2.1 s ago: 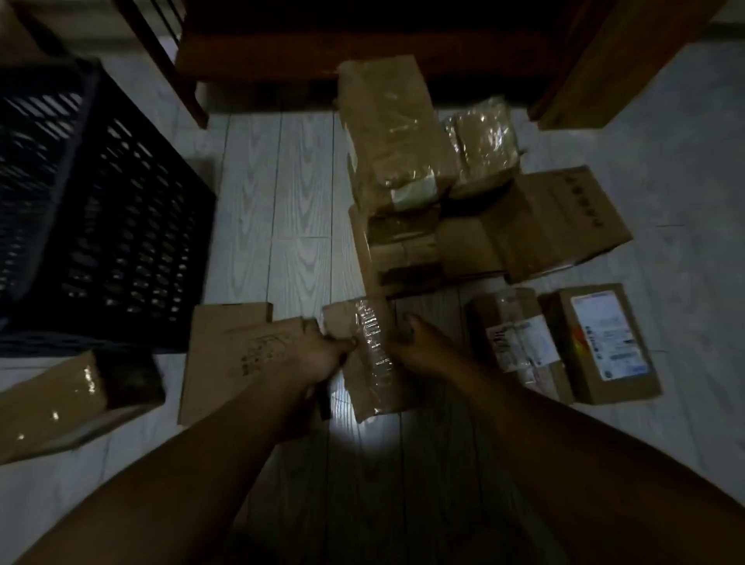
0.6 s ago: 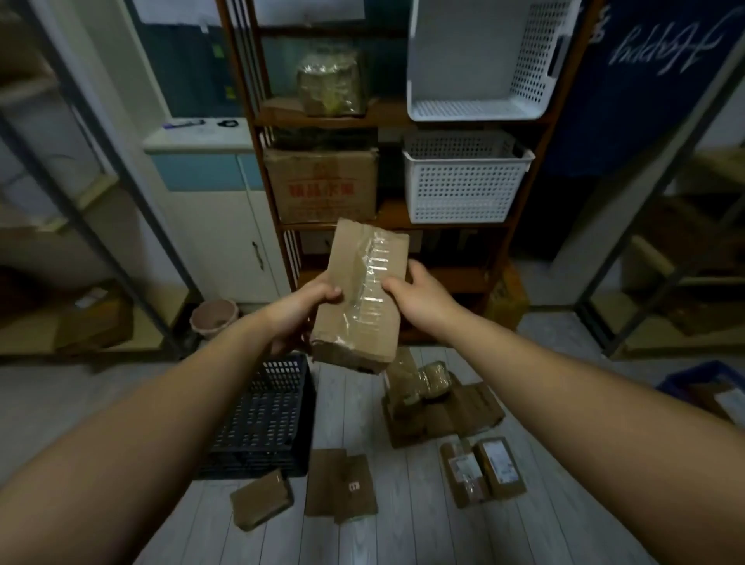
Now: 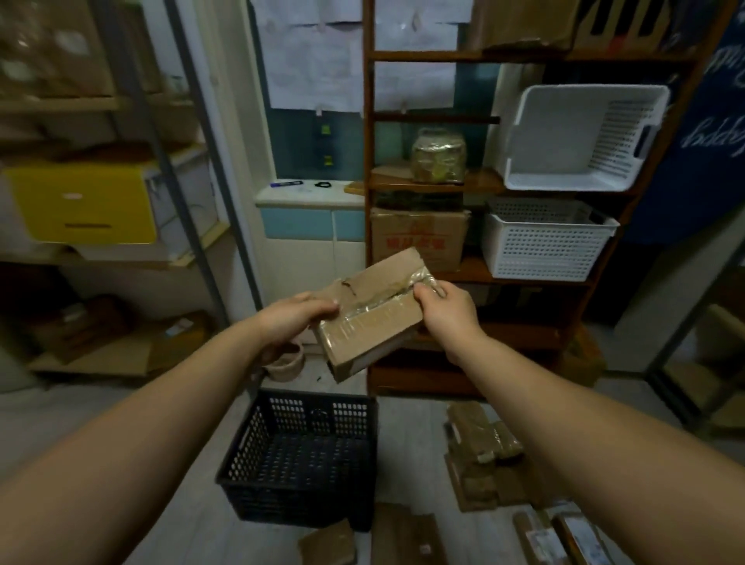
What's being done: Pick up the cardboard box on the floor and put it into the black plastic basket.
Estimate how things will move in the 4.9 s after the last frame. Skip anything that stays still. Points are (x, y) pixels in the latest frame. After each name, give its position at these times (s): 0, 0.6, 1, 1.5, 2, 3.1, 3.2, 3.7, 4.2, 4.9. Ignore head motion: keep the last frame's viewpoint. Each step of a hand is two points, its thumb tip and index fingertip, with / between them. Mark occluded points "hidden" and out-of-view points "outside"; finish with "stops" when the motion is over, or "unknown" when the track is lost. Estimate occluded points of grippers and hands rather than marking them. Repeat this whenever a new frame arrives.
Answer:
small taped cardboard box: (372, 312) (285, 302) (273, 327) (291, 387) (296, 438) (286, 432) stops
left hand: (339, 297)/(336, 303) (245, 288)/(236, 272) (239, 316)/(236, 299) (264, 376)/(267, 364) (281, 440)/(276, 420) (276, 432)/(271, 418) (273, 424)/(270, 411) (249, 382)/(252, 365) (218, 411)/(222, 380) (278, 496)/(278, 473)
right hand: (416, 283)/(410, 291) (288, 294)/(326, 266) (270, 318)/(300, 291) (284, 379)/(309, 359) (295, 441)/(312, 422) (300, 429)/(310, 421) (302, 423)/(311, 419) (301, 372)/(313, 374) (286, 405)/(309, 387) (347, 489)/(356, 474)

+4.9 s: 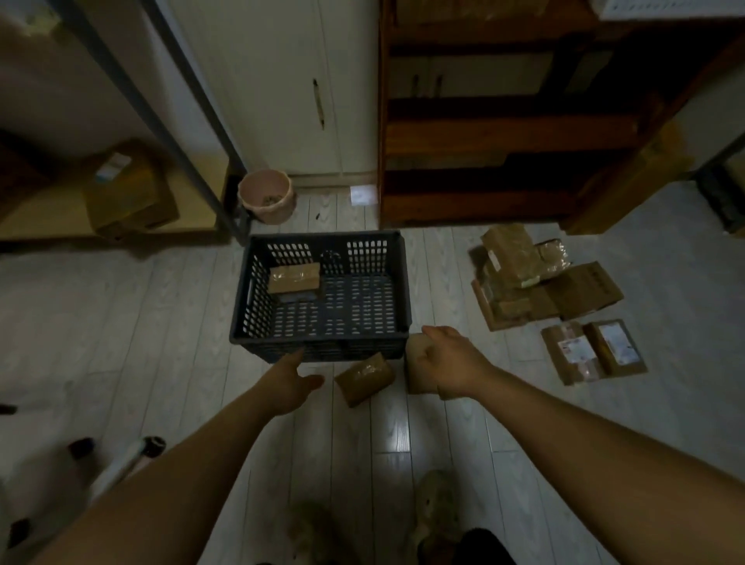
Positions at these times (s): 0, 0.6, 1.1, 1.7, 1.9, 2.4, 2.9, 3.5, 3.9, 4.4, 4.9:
narrow taped cardboard box: (364, 379) (363, 379) (360, 386) (338, 305) (334, 236) (297, 115) (154, 71) (241, 104) (277, 162) (331, 252) (337, 271)
left hand: (324, 374)/(313, 343) (351, 384)/(322, 373) (352, 390)/(337, 383) (309, 307)/(287, 288) (285, 238)/(266, 219) (207, 93)/(171, 77) (75, 48)/(71, 27) (192, 106)/(192, 101) (243, 159)/(240, 156) (311, 259)/(306, 237) (320, 279)/(319, 266)
right hand: (417, 356)/(421, 333) (378, 375)/(390, 357) (377, 380)/(384, 370) (380, 292)/(392, 274) (387, 220)/(400, 197) (371, 114)/(394, 82) (203, 61)/(251, 34) (270, 111)/(305, 71) (304, 165)/(312, 146) (349, 255)/(359, 233) (353, 274)/(363, 254)

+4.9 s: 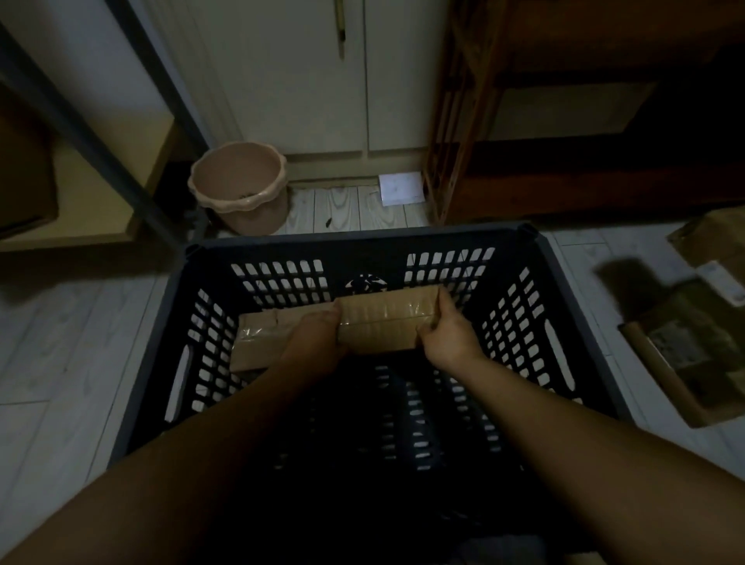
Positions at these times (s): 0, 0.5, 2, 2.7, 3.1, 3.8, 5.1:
long tape-wrapped cardboard box: (716, 247) (716, 247) (716, 247) (716, 247) (716, 247) (716, 247) (733, 272)
right hand: (422, 324)/(440, 280) (406, 328)/(438, 291) unknown

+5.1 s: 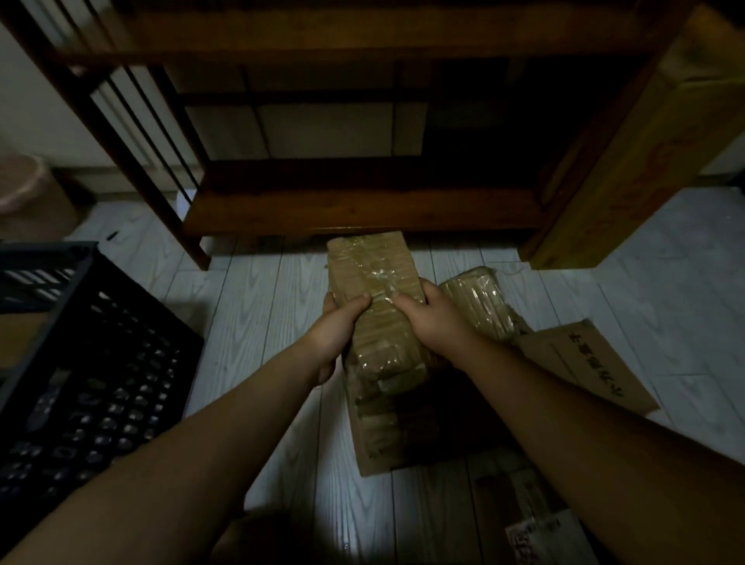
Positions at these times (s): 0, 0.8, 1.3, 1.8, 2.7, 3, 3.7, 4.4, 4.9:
long tape-wrapped cardboard box: (377, 305) hidden hidden hidden hidden hidden hidden outside outside

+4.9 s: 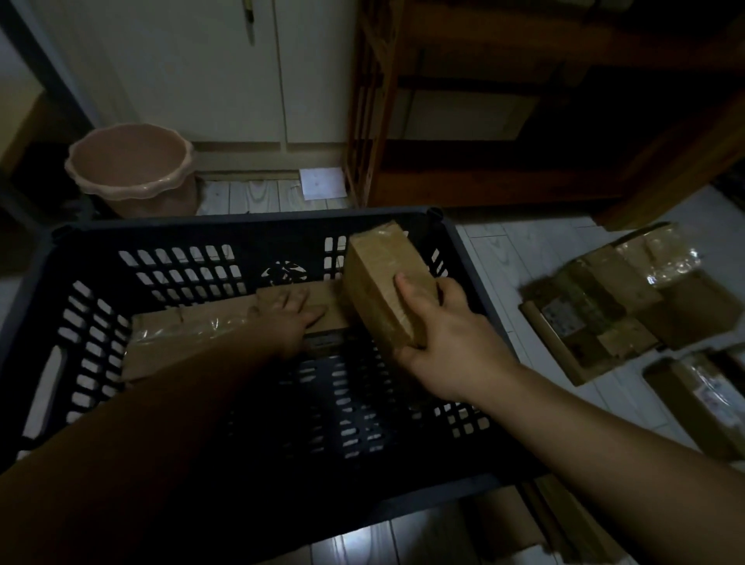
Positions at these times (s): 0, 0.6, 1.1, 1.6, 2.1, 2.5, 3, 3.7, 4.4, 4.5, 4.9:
long tape-wrapped cardboard box: (390, 291) (387, 310) (385, 318) (390, 314) (382, 314) (383, 316) (387, 334) stops
left hand: (319, 343)/(326, 302) (312, 343)/(325, 304) (318, 350)/(327, 304) (316, 354)/(326, 306) (319, 354)/(326, 306) (318, 355)/(325, 306) (282, 326)/(285, 256) unknown
right hand: (393, 347)/(397, 266) (375, 352)/(382, 300) (370, 372)/(391, 314) (369, 360)/(394, 303) (354, 359)/(384, 309) (356, 358)/(386, 315) (416, 332)/(441, 291) unknown

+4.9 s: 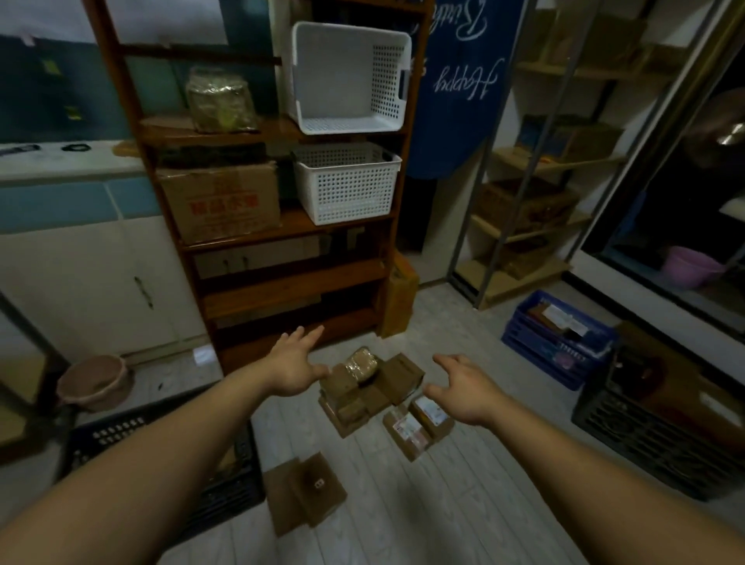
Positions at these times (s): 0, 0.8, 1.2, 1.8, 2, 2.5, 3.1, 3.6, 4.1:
square taped cardboard box: (339, 386) (339, 386) (339, 386) (338, 381) (336, 383) (338, 373) (321, 280) (282, 255) (97, 303)
left hand: (333, 364)/(322, 320) (327, 323)/(308, 310) (349, 363)/(327, 356) (337, 388)/(320, 390) (337, 386)/(330, 387) (337, 378)/(328, 373) (315, 281)/(297, 271) (284, 255)/(255, 247) (74, 319)/(40, 298)
right hand: (420, 381)/(434, 349) (400, 316)/(402, 309) (392, 350)/(390, 348) (349, 379)/(350, 374) (347, 379)/(348, 382) (351, 366)/(349, 362) (334, 271)/(338, 261) (306, 237)/(299, 224) (88, 313)/(123, 257)

